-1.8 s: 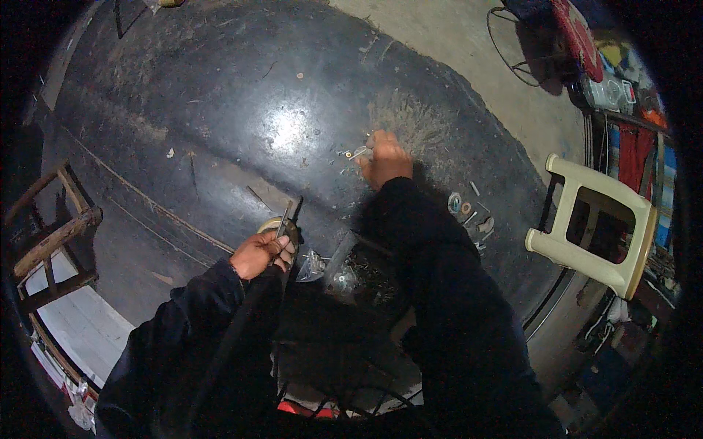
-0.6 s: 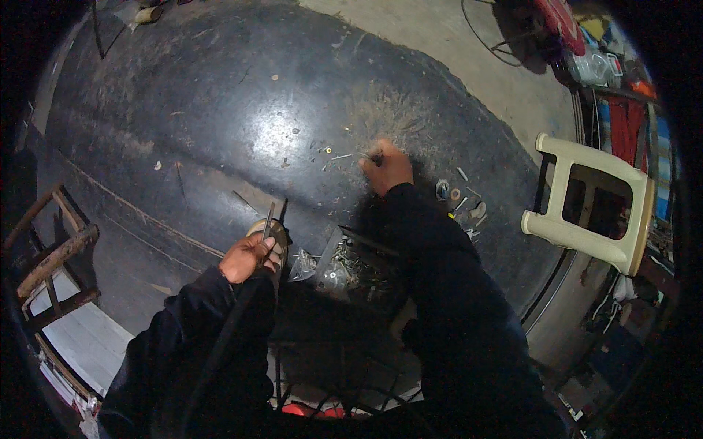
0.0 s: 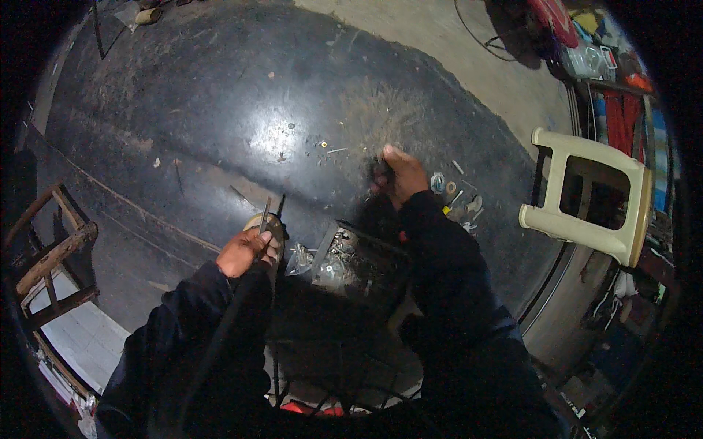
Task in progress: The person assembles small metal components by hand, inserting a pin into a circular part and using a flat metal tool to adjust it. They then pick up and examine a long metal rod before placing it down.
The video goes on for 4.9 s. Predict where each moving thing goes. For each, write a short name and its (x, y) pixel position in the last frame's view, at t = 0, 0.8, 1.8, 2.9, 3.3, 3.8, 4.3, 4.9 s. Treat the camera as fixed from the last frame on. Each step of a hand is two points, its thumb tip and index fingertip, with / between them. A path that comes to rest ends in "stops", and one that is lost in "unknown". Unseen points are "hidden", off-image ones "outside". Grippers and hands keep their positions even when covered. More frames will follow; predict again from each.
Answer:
small silver metal part: (381, 178) (390, 248) hidden hidden hidden hidden hidden hidden
right hand: (386, 149)/(379, 160) (397, 250)/(401, 243) (379, 244)/(386, 240) (382, 242)/(394, 234) (377, 247)/(374, 252) (377, 239)/(373, 241) (360, 244)/(356, 246) (357, 236)/(353, 238)

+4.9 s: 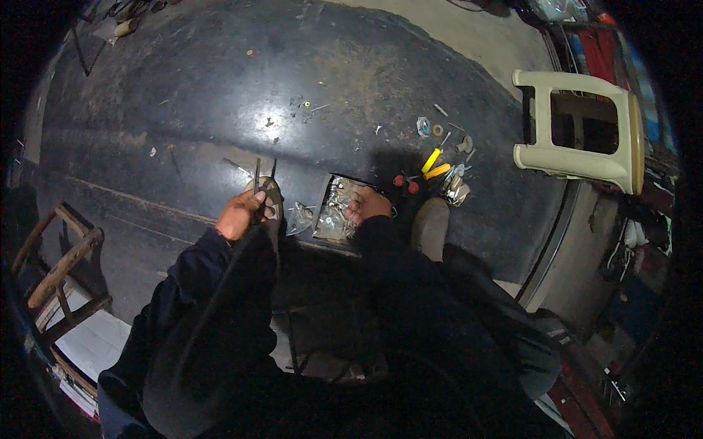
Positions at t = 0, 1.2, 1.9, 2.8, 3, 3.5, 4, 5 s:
right hand: (354, 191)/(350, 193) (368, 202)/(374, 193) (367, 206)/(373, 196) (352, 152)/(358, 147) (344, 126)/(347, 120) (319, 112)/(323, 109) (316, 106)/(318, 99) (339, 144)/(343, 134)

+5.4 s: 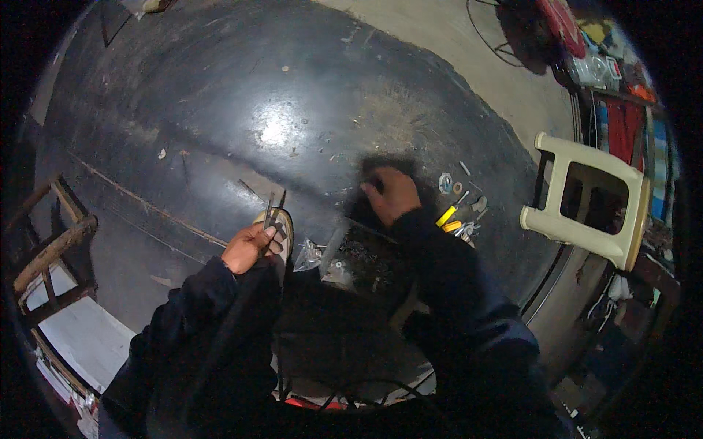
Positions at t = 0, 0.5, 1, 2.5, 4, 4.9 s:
flat metal tool: (268, 213) (266, 214) (267, 213) (269, 213) (271, 214) (254, 186)
left hand: (272, 228)/(280, 237) (271, 230)/(278, 236) (272, 230)/(280, 234) (273, 228)/(281, 239) (273, 232)/(280, 239) (247, 201)/(247, 181)
right hand: (366, 186)/(373, 178) (348, 159)/(353, 153) (343, 156)/(346, 152) (339, 160)/(343, 154) (326, 158)/(332, 151) (387, 250)/(388, 240)

